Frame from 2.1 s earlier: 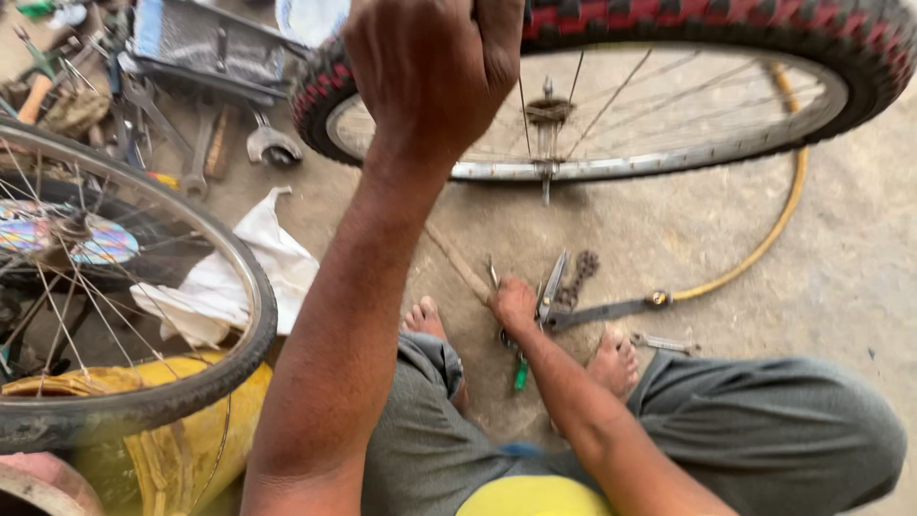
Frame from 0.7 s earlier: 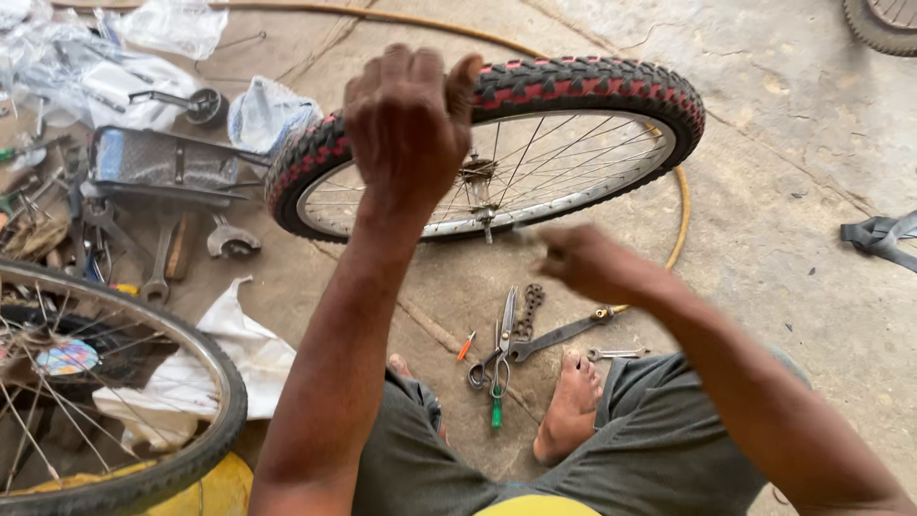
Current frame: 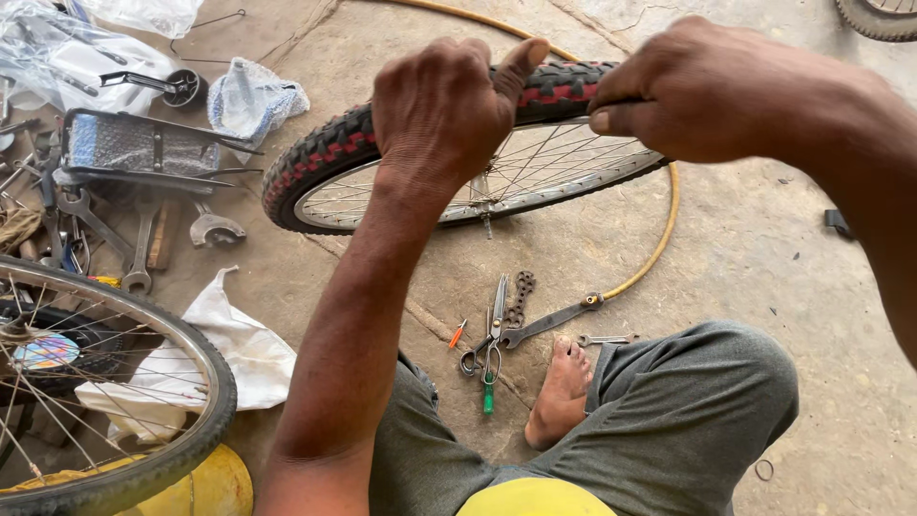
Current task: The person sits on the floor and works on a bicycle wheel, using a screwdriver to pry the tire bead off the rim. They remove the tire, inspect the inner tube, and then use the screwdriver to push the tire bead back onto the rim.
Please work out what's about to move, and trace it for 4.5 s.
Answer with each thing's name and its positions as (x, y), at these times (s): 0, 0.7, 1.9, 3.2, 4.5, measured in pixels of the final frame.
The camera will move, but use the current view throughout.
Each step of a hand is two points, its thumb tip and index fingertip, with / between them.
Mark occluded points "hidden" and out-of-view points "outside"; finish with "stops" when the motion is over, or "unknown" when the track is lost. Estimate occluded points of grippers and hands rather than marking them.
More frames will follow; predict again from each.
bicycle wheel with red and black tire: (480, 151) (478, 146) (465, 134) (433, 132) (502, 143)
flat metal tire lever: (602, 109) (610, 107) (546, 110) (545, 127) (532, 132)
left hand: (542, 53)/(474, 103) (522, 34)/(459, 96) (504, 41)/(451, 94) (446, 90)/(375, 36) (513, 82)/(481, 71)
right hand: (612, 120)/(614, 114) (617, 126)/(601, 103) (560, 130)/(548, 117) (568, 153)/(555, 128) (526, 157)/(539, 129)

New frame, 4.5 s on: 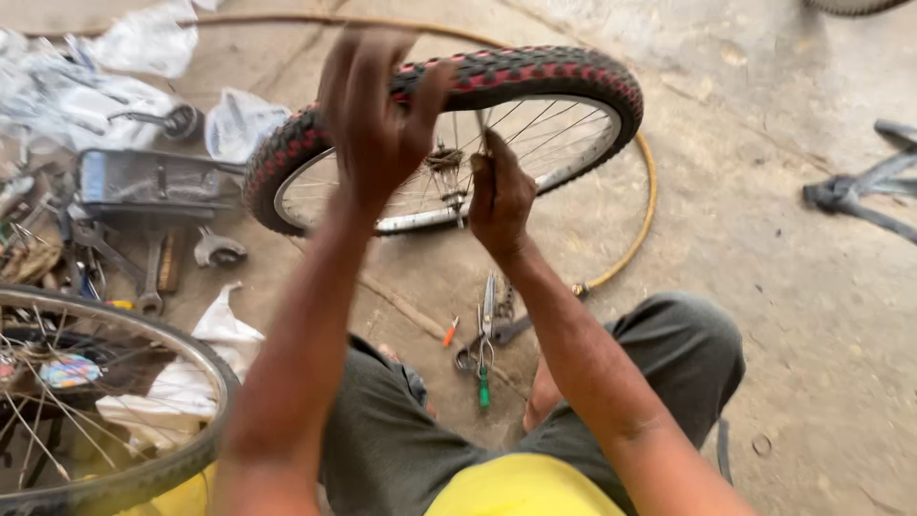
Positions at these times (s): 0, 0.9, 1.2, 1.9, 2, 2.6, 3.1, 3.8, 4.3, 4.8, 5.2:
bicycle wheel with red and black tire: (444, 143) (401, 176) (391, 184) (400, 178) (399, 181) (415, 152) (412, 162) (423, 197) (433, 208) (436, 211) (409, 219)
flat metal tire lever: (483, 132) hidden hidden hidden hidden (406, 169) (410, 168) (413, 175) (461, 213) (497, 226) (447, 217)
green-handled screwdriver: (483, 376) (483, 376) (483, 376) (483, 376) (483, 376) (477, 357) (506, 267) (678, 192) (711, 179) (682, 163) (583, 201)
metal scissors with black handles: (483, 327) (483, 327) (481, 326) (514, 290) (516, 289) (511, 294) stops
right hand: (480, 155)/(490, 129) (509, 247)/(503, 256) (479, 322)/(498, 318) (517, 298)/(521, 297) (496, 326)/(506, 329) (475, 365)/(489, 357) (536, 285)/(539, 280) (715, 219)/(718, 181) (752, 214)/(735, 173) (709, 208)/(710, 171) (633, 255)/(630, 213)

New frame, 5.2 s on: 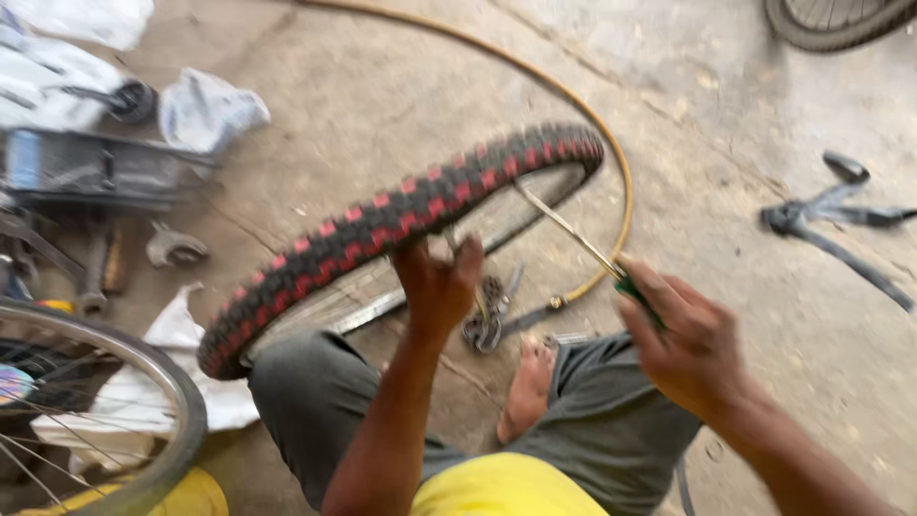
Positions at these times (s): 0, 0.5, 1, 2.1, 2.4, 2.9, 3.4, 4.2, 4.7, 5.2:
bicycle wheel with red and black tire: (404, 247) (428, 301) (401, 266) (407, 279) (404, 257) (399, 260) (402, 269) (402, 315) (398, 260) (384, 277)
flat metal tire lever: (444, 247) (482, 335) (457, 287) (475, 310) (435, 274) (397, 275) hidden hidden hidden hidden
green-handled screwdriver: (595, 255) (698, 282) (592, 279) (612, 296) (540, 289) (511, 266) (622, 245) (681, 344) (466, 293) (579, 309)
left hand: (475, 238)/(452, 215) (506, 331)/(500, 304) (476, 285)/(454, 256) (499, 316)/(484, 292) (449, 267)/(436, 251) (416, 245)/(413, 254) (415, 270)/(410, 282) (469, 321)/(455, 307) (420, 267)/(400, 268) (386, 290)/(372, 279)
right hand: (630, 299)/(629, 258) (759, 302)/(711, 273) (635, 344)/(619, 299) (682, 374)/(646, 321) (557, 338)/(560, 310) (512, 286)/(519, 278) (660, 280)/(649, 243) (716, 373)/(699, 327) (460, 306)/(458, 296) (609, 340)/(598, 303)

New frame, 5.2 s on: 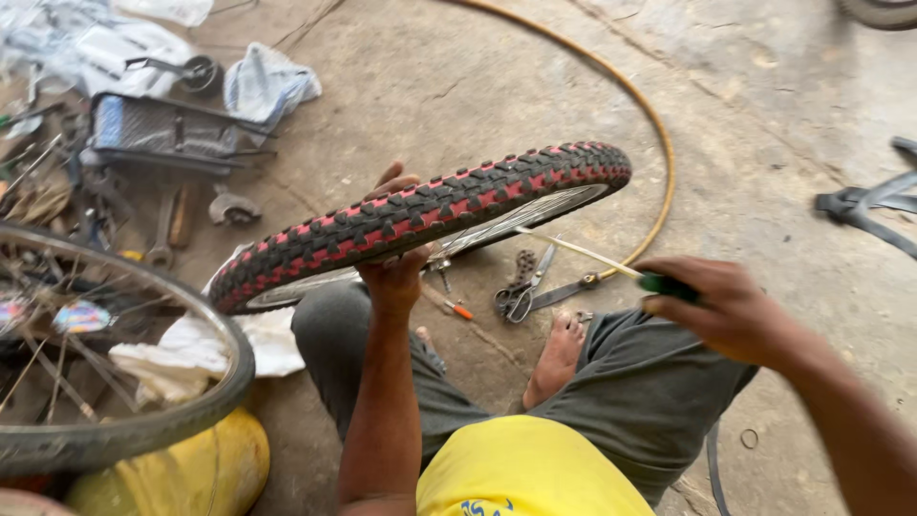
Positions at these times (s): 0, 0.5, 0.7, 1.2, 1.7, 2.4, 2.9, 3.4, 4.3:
bicycle wheel with red and black tire: (423, 226) (437, 242) (436, 248) (442, 269) (441, 253) (454, 224) (416, 176) (418, 164) (396, 145)
flat metal tire lever: hidden hidden hidden hidden hidden hidden (438, 238) (465, 220) (520, 184)
green-handled screwdriver: (613, 265) (710, 248) (713, 242) (741, 240) (657, 280) (469, 272) (473, 243) stops
left hand: (424, 239)/(412, 227) (456, 258)/(458, 245) (460, 261)/(465, 242) (491, 283)/(483, 264) (500, 270)/(496, 251) (524, 250)/(500, 166) (442, 107)/(450, 97) (448, 79)/(451, 67) (409, 83)/(400, 61)
right hand: (642, 298)/(633, 264) (772, 285)/(747, 242) (765, 273)/(743, 233) (784, 257)/(756, 241) (687, 343)/(695, 307) (444, 278)/(450, 265) (447, 246)/(448, 226) (373, 176)/(388, 166) (530, 187)/(515, 176)

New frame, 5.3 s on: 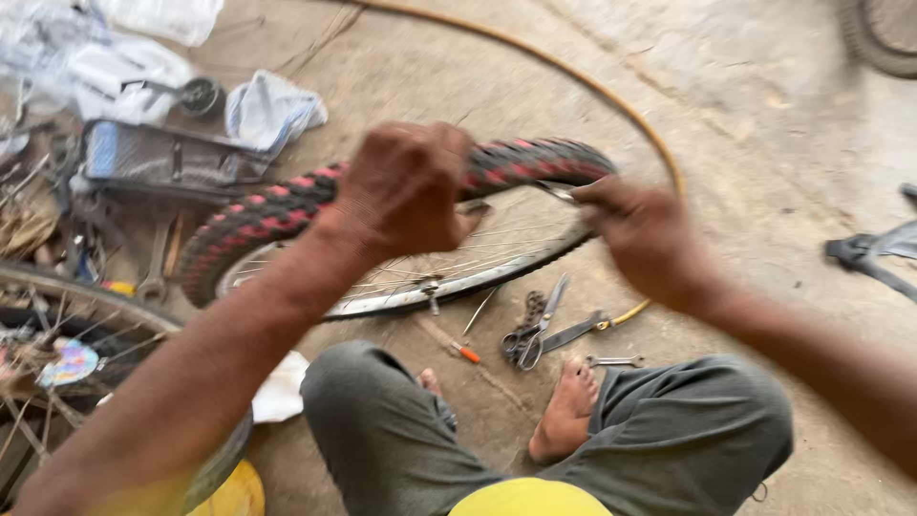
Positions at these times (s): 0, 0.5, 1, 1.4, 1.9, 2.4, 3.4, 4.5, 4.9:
bicycle wheel with red and black tire: (401, 229) (408, 259) (401, 241) (425, 289) (443, 317) (438, 280) (447, 290) (435, 296) (442, 318)
flat metal tire lever: (566, 195) (585, 240) (544, 193) (549, 263) (535, 270) (525, 275) (581, 247) (546, 255) (592, 254)
left hand: (479, 208)/(447, 172) (484, 264)/(461, 220) (487, 208)/(452, 172) (474, 284)/(429, 250) (511, 354)/(494, 314) (490, 292)/(466, 259) (536, 270)/(506, 247) (504, 263)/(493, 206) (531, 326)/(505, 283)
right hand: (580, 209)/(571, 198) (593, 243)/(587, 241) (548, 211)/(546, 194) (571, 284)/(561, 263) (599, 296)/(585, 303) (523, 287)/(529, 263) (592, 255)/(582, 244) (556, 275)/(555, 254) (598, 259)/(588, 250)

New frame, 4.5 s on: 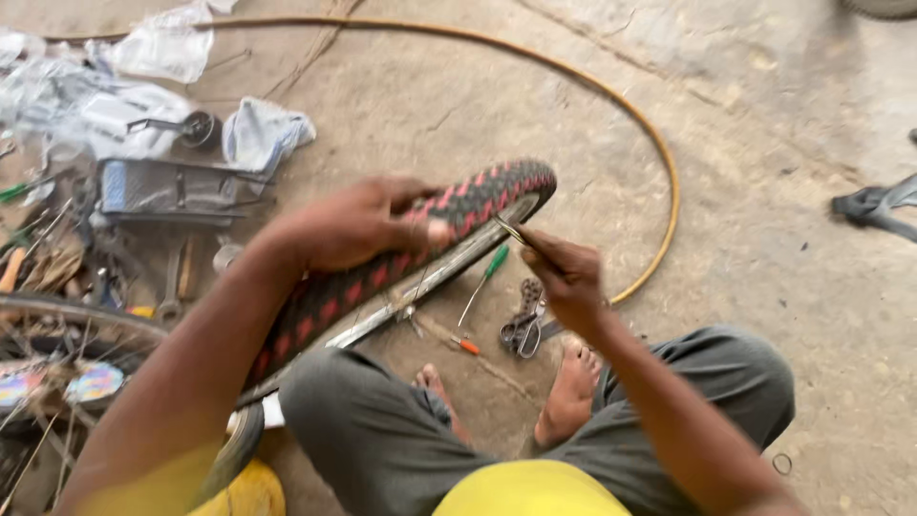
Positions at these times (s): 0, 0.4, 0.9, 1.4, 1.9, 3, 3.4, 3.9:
bicycle wheel with red and black tire: (394, 280) (395, 297) (397, 287) (360, 273) (439, 269) (435, 271) (443, 260) (455, 280)
flat metal tire lever: (516, 235) (551, 226) (520, 289) (498, 334) (531, 253) (552, 248) (513, 258) (568, 251)
left hand: (451, 240)/(447, 190) (473, 294)/(459, 261) (433, 295)/(443, 228) (436, 226)/(444, 164) (481, 289)/(470, 191) (500, 220)/(505, 232) (482, 218)/(490, 212) (516, 228)/(524, 230)
right hand: (528, 254)/(525, 233) (555, 230)/(550, 224) (469, 288)/(477, 280) (513, 342)/(504, 329) (568, 271)/(553, 250) (581, 268)/(569, 255) (518, 275)/(523, 243) (594, 254)/(598, 254)

